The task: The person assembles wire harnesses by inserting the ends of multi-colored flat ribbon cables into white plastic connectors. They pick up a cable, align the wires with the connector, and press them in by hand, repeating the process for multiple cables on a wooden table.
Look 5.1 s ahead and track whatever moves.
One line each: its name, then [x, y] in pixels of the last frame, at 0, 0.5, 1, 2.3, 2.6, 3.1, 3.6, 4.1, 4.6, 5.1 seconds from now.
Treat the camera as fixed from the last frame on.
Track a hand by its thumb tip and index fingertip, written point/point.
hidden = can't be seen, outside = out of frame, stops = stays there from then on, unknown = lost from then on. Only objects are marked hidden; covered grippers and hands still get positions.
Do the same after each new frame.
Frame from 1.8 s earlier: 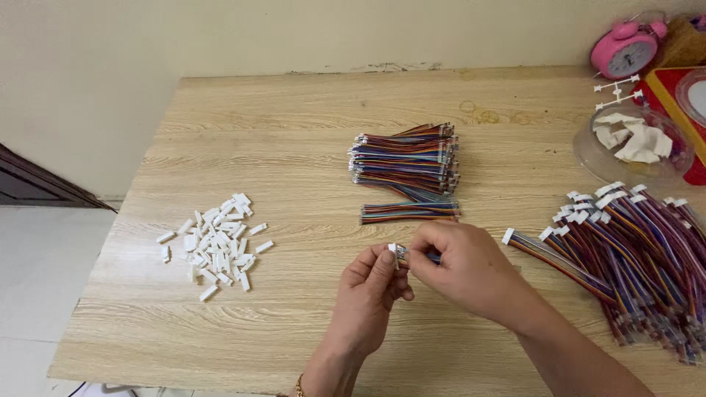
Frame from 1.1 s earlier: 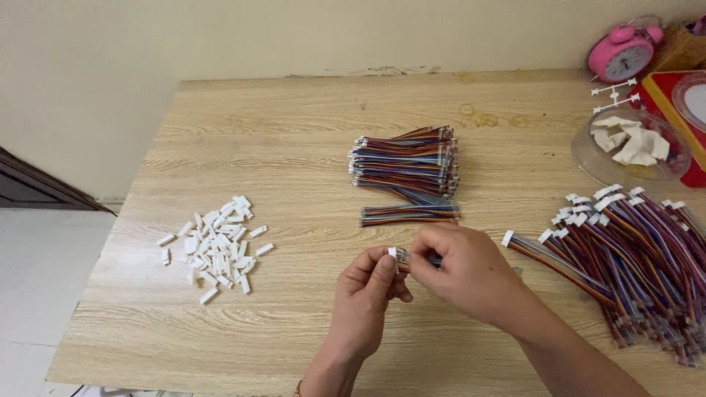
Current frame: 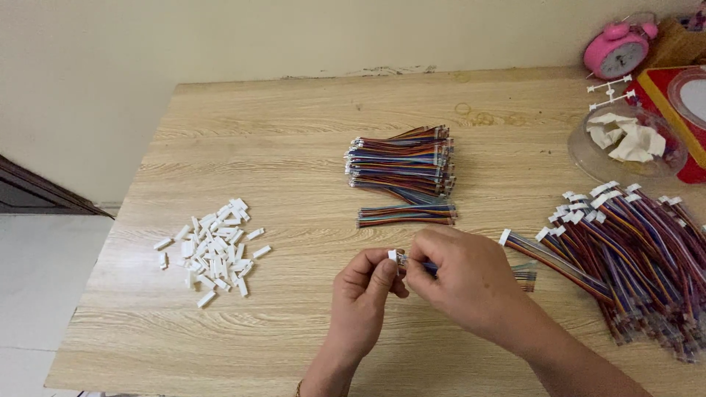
multicolored ribbon cable: [432, 268] [437, 264] [434, 267] [427, 263] [432, 264] [420, 271] [421, 273] [414, 274] [414, 276] [436, 268]
right hand: [409, 270]/[421, 260] [409, 265]/[416, 266] [408, 265]/[419, 264] [406, 264]/[418, 256] [409, 265]/[414, 255] [408, 260]/[403, 256] [410, 257]/[414, 255] [415, 266]/[424, 262] stops

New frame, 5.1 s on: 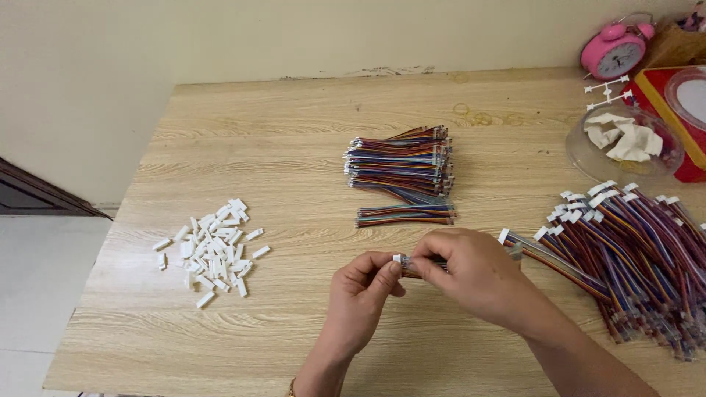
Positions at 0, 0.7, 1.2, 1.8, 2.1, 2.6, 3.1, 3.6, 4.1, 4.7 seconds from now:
multicolored ribbon cable: [435, 266] [422, 271] [419, 279] [406, 270] [395, 288] [393, 286] [412, 298] stops
white plastic connector: [397, 260] [398, 262] [385, 266] [380, 261] [369, 280] [337, 283] [339, 285] [340, 288] stops
multicolored ribbon cable: hidden hidden hidden hidden hidden [407, 177] [414, 164] [356, 211] [373, 210] [377, 223]
left hand: [398, 265]/[404, 261] [396, 261]/[405, 258] [381, 263]/[391, 262] [379, 260]/[388, 256] [367, 281]/[372, 280] [351, 283]/[340, 259] [395, 269]/[393, 253] [384, 211]/[392, 201] [396, 230]/[400, 225] [396, 226]/[407, 232]
right hand: [412, 266]/[418, 260] [410, 267]/[413, 258] [397, 267]/[404, 274] [390, 260]/[399, 263] [378, 278]/[383, 279] [432, 224]/[434, 204] [459, 177]/[461, 170] [423, 226]/[435, 189] [430, 221]/[428, 219] [434, 228]/[429, 222]

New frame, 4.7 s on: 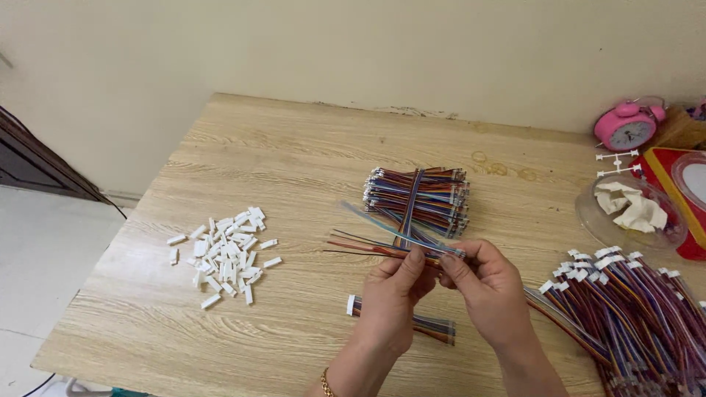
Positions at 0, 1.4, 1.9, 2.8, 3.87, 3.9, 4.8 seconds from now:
multicolored ribbon cable: [397, 245] [426, 260] [428, 267] [437, 268] [419, 266] [419, 266] [409, 264]
left hand: [416, 251]/[426, 259] [416, 261]/[422, 255] [409, 258]/[419, 259] [417, 265]/[423, 267] [405, 258]/[415, 265] [406, 258]/[416, 262] [388, 280]/[400, 252]
right hand: [450, 259]/[446, 253] [426, 274]/[415, 267] [434, 280]/[428, 282] [426, 273]/[422, 275] [423, 271]/[417, 275] [423, 269]/[415, 274] [415, 270]/[408, 274]

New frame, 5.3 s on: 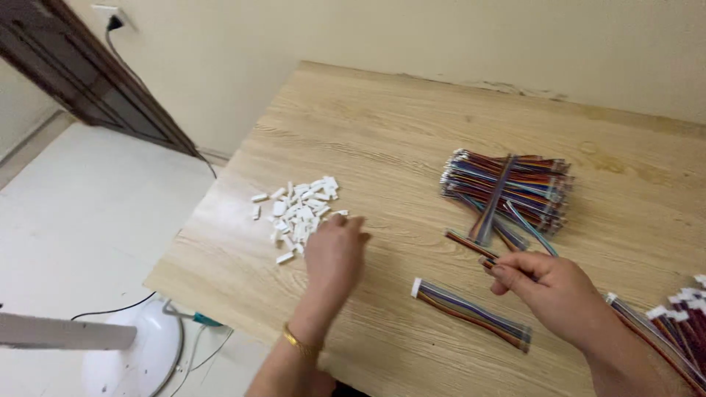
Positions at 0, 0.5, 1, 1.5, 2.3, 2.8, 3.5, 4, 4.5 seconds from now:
multicolored ribbon cable: [494, 262] [473, 267] [496, 278] [496, 281] [524, 292] [523, 294] [523, 295] [524, 294] [500, 283]
white plastic connector: [387, 235] [425, 244] [466, 254] [475, 265] [478, 269] [478, 268] [478, 271] [483, 271] [487, 272]
left hand: [368, 236]/[361, 224] [371, 233]/[369, 227] [461, 265]/[464, 257] [458, 263]/[466, 251] [462, 268]/[475, 255] [462, 269]/[472, 257] [463, 272]/[473, 259] [468, 274]/[475, 260] [473, 279]/[479, 263]
right hand: [497, 270]/[495, 279] [477, 271]/[473, 282] [502, 279]/[496, 294] [501, 285]/[498, 300] [495, 292]/[501, 306] [493, 292]/[506, 300] [498, 293]/[508, 303] [503, 293]/[511, 302] [503, 288]/[509, 305]

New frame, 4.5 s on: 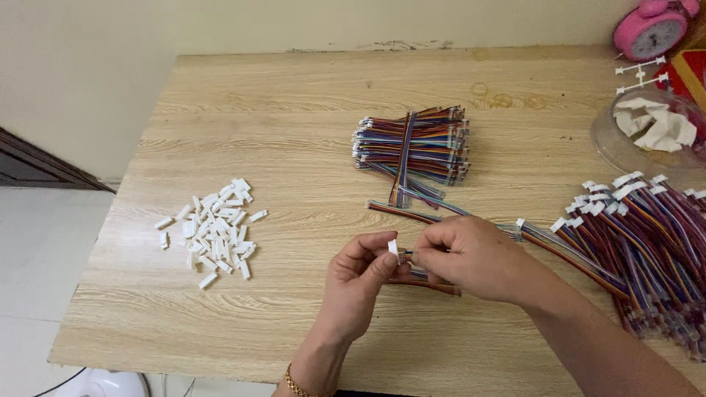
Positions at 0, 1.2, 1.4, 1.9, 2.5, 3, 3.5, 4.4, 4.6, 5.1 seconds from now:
multicolored ribbon cable: [413, 254] [432, 253] [432, 249] [430, 251] [417, 247] [412, 235] [406, 243] [398, 219] [398, 216] [396, 213]
white plastic connector: [393, 249] [396, 243] [396, 243] [397, 245] [386, 241] [352, 231] [343, 232] [323, 220] [342, 226] [349, 223]
left hand: [391, 256]/[394, 238] [395, 251]/[397, 231] [396, 252]/[397, 231] [397, 251]/[399, 236] [382, 242]/[387, 229] [350, 234]/[353, 219] [339, 229]/[345, 221] [417, 233]/[410, 224] [438, 234]/[433, 220] [435, 228]/[434, 225]
right hand: [415, 257]/[425, 272] [414, 258]/[419, 256] [412, 255]/[419, 251] [411, 261]/[423, 257] [426, 244]/[419, 237] [454, 216]/[443, 205] [447, 235]/[440, 247] [442, 228]/[442, 232] [442, 228]/[437, 230] [447, 229]/[439, 229]

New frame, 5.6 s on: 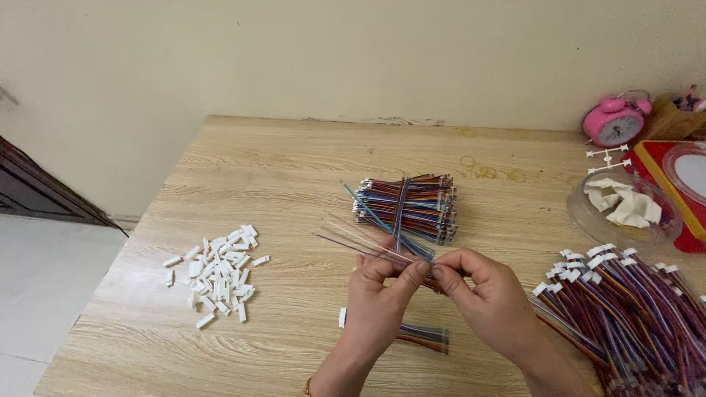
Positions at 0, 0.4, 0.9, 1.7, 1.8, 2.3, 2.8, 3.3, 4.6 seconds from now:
multicolored ribbon cable: [395, 259] [399, 261] [411, 279] [416, 292] [417, 297] [419, 304] [419, 314] [424, 345] [409, 336]
left hand: [426, 268]/[425, 274] [423, 268]/[424, 269] [395, 255]/[400, 255] [405, 265]/[408, 272] [405, 267]/[410, 271] [403, 267]/[413, 261] [403, 270]/[414, 266] [405, 290]/[416, 302] [389, 283]/[399, 294]
right hand: [438, 273]/[435, 270] [438, 278]/[429, 280] [455, 288]/[453, 289] [418, 275]/[411, 272] [418, 275]/[412, 276] [415, 278]/[410, 278] [418, 278]/[419, 288] [431, 308]/[431, 316] [408, 296]/[412, 303]

